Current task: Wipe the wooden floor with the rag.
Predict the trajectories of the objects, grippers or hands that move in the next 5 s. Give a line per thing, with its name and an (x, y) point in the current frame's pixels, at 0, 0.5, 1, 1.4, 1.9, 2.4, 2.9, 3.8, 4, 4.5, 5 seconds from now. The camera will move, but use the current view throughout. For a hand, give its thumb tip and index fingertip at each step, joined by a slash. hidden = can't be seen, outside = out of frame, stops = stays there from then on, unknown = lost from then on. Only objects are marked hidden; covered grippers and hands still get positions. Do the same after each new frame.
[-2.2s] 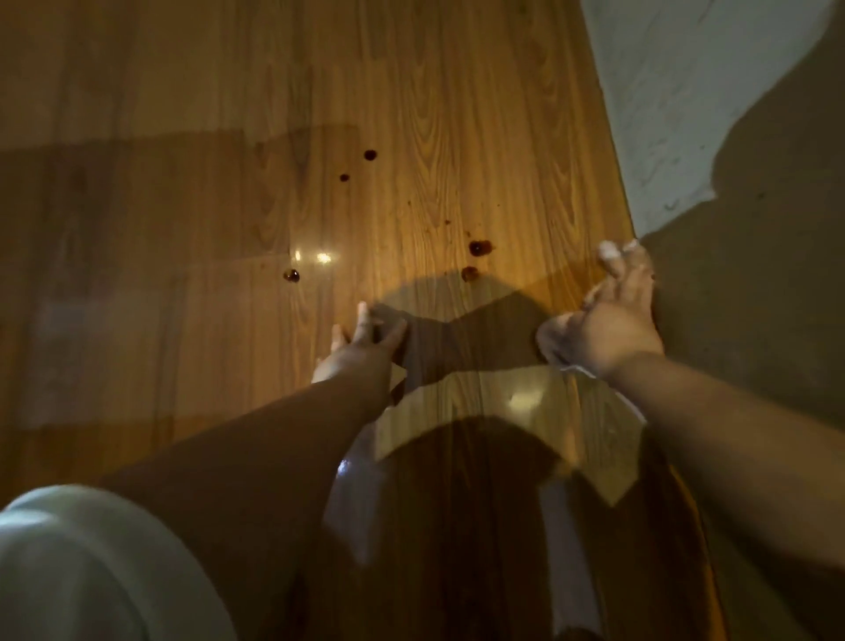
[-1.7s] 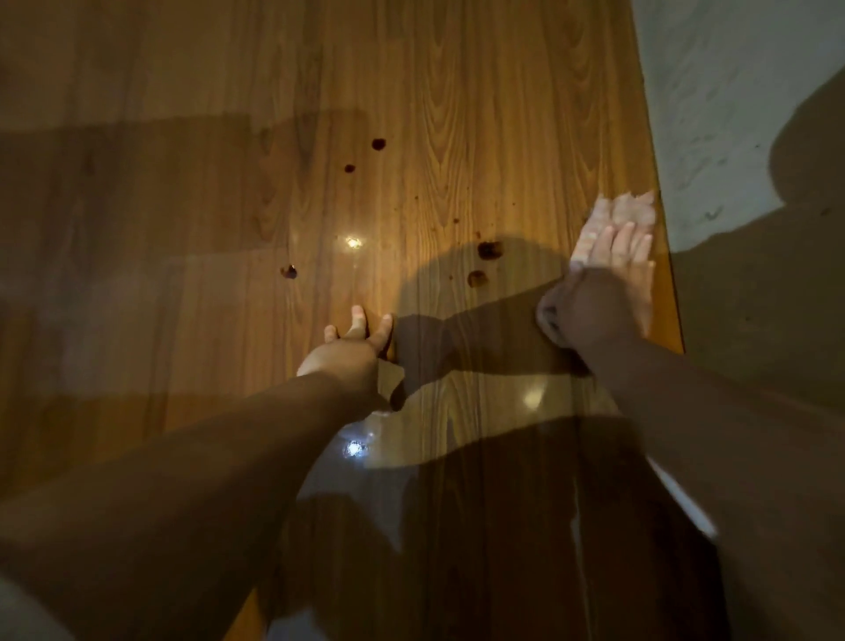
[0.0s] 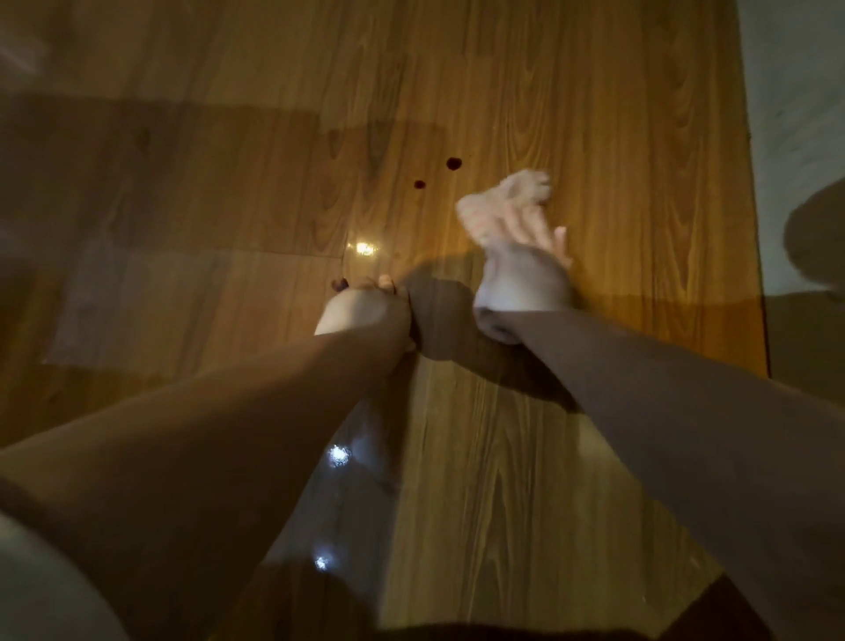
pink and white patterned rag: hidden (609, 263) (452, 300) (241, 320) (372, 239) (423, 217) (388, 177) (396, 90) (466, 168) (458, 171) (478, 168)
left hand: (407, 330)/(397, 282) (408, 336)/(397, 283) (525, 351)/(515, 295) (267, 340)/(241, 294) (386, 270)/(387, 230) (432, 263)/(445, 220) (389, 204)/(387, 154) (405, 121)/(403, 88) (445, 189)/(467, 162) (438, 208)/(460, 177) (464, 195)/(482, 175)

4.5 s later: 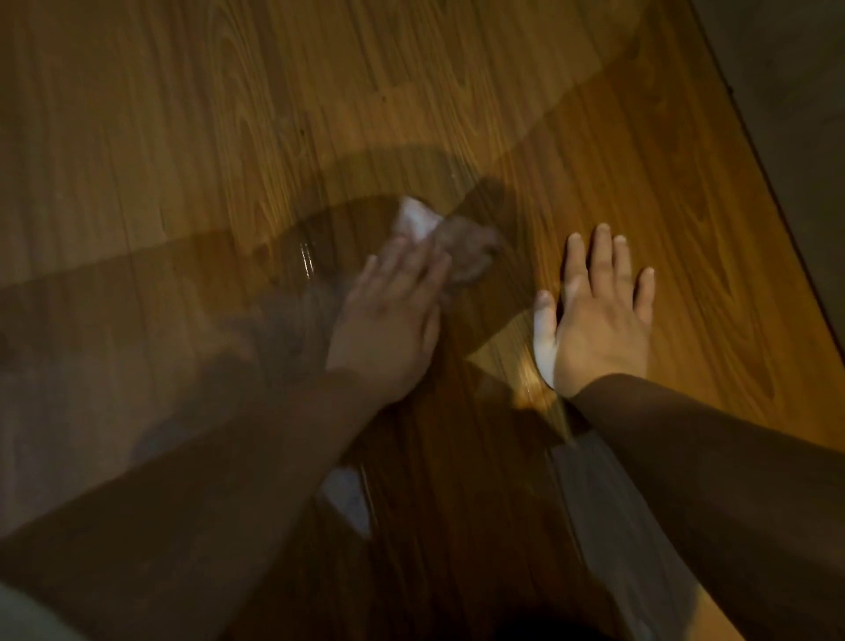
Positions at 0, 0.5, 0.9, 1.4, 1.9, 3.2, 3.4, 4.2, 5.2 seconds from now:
pink and white patterned rag: (436, 248) (457, 236) (392, 195) (117, 296) outside outside outside outside outside
left hand: (431, 302)/(439, 250) (455, 276)/(463, 239) (412, 237)/(407, 188) (166, 317)/(119, 271) (27, 409)/(0, 376) (11, 586)/outside outside outside outside
right hand: (546, 287)/(585, 234) (542, 290)/(579, 230) (548, 286)/(583, 229) (545, 290)/(579, 235) (298, 334)/(288, 276) (75, 441)/(53, 389) (63, 459)/(38, 408) (75, 385)/(66, 330) (133, 326)/(151, 260)

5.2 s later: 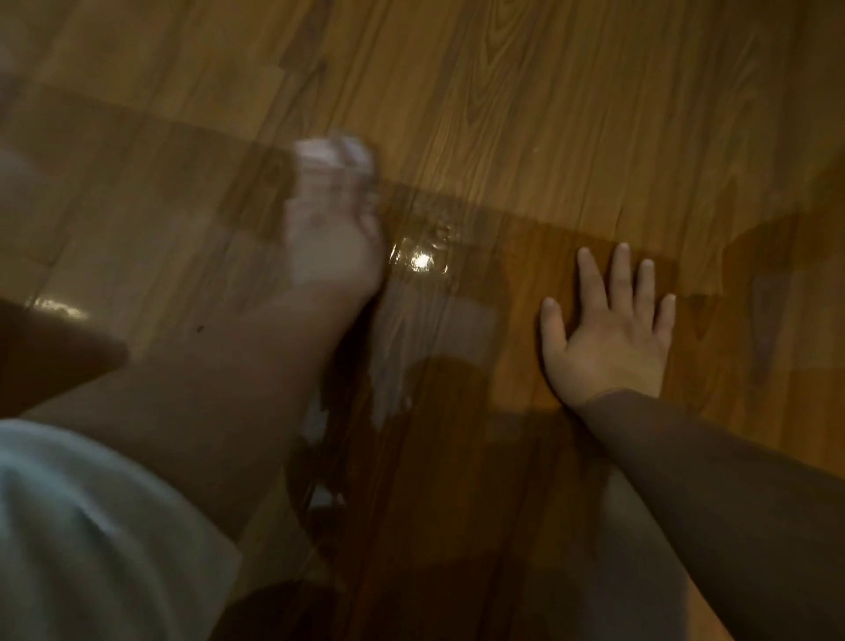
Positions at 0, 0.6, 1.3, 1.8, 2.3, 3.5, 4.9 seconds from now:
pink and white patterned rag: (334, 178) (520, 208) (510, 247) (623, 181) (562, 157) (587, 244) outside
left hand: (366, 206)/(352, 154) (521, 237)/(536, 195) (403, 214)/(395, 172) (397, 208)/(377, 160) (394, 207)/(372, 165) (412, 208)/(379, 164) (605, 182)/(564, 126)
right hand: (551, 296)/(592, 249) (554, 299)/(588, 251) (551, 247)/(597, 210) (580, 189)/(617, 141) (525, 171)/(551, 116) (594, 288)/(572, 247) outside

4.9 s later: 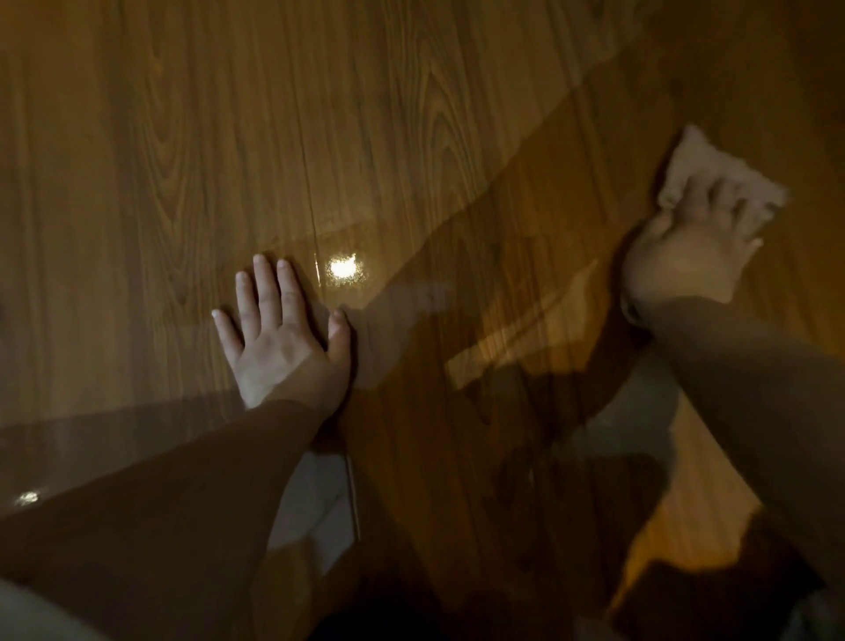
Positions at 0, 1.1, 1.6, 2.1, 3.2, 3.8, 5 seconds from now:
pink and white patterned rag: (710, 205) (817, 225) outside outside outside (712, 130) (710, 134)
left hand: (335, 308)/(276, 257) (507, 255)/(460, 203) (510, 252)/(463, 200) (505, 255)/(471, 205) (648, 222)/(642, 182) (608, 197)/(598, 151) (726, 167)/(745, 133)
right hand: (664, 212)/(705, 171) (782, 243)/(810, 190) (832, 273)/outside outside outside (686, 153)/(652, 124) (834, 141)/outside

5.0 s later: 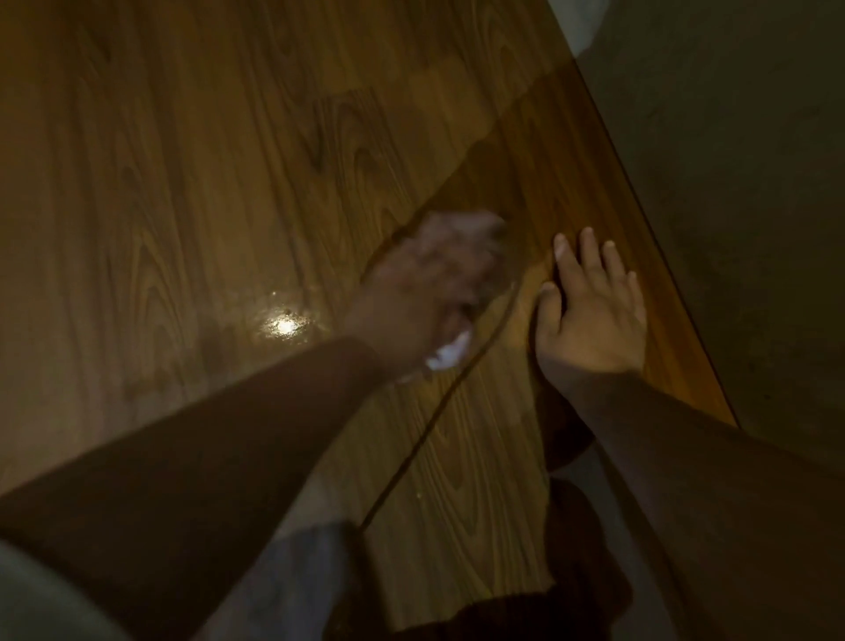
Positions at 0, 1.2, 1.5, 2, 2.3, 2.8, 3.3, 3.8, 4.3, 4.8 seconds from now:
pink and white patterned rag: (442, 278) (159, 336) (50, 317) outside (33, 332) (68, 335) (44, 363) outside outside outside
left hand: (459, 311)/(478, 271) (206, 333)/(160, 285) (85, 322)/(48, 273) (40, 338)/outside (87, 338)/(44, 292) (93, 360)/(102, 304) (79, 392)/(71, 332) (16, 421)/(17, 362) outside outside
right hand: (549, 282)/(562, 232) (271, 259)/(269, 207) (274, 256)/(270, 206) (267, 258)/(272, 209) (264, 258)/(272, 209) (264, 261)/(271, 207) (269, 258)/(279, 210) (58, 330)/(37, 268) outside outside

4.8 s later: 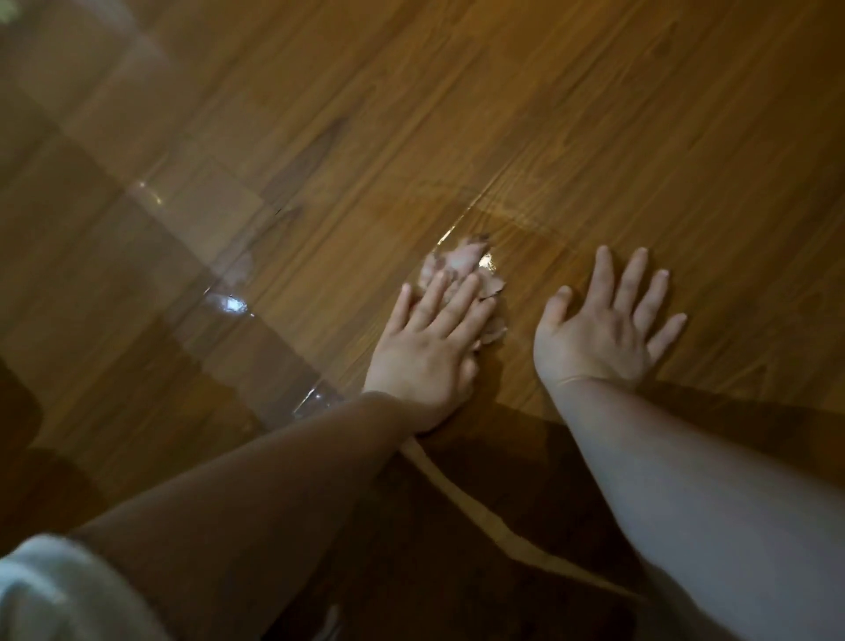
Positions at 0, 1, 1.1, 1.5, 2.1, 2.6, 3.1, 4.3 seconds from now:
pink and white patterned rag: (459, 297) (423, 249) (499, 227) (474, 218) (507, 184) (507, 211) (470, 90) (586, 158)
left hand: (471, 356)/(490, 290) (449, 290)/(452, 242) (492, 263)/(513, 224) (487, 262)/(504, 202) (519, 225)/(546, 170) (439, 105)/(425, 65) (427, 108)/(429, 74) (523, 107)/(527, 67)
right hand: (568, 293)/(610, 249) (567, 295)/(610, 251) (568, 294)/(609, 252) (567, 290)/(608, 249) (568, 291)/(607, 255) (487, 221)/(515, 187) (463, 103)/(438, 61) (553, 185)/(574, 122)

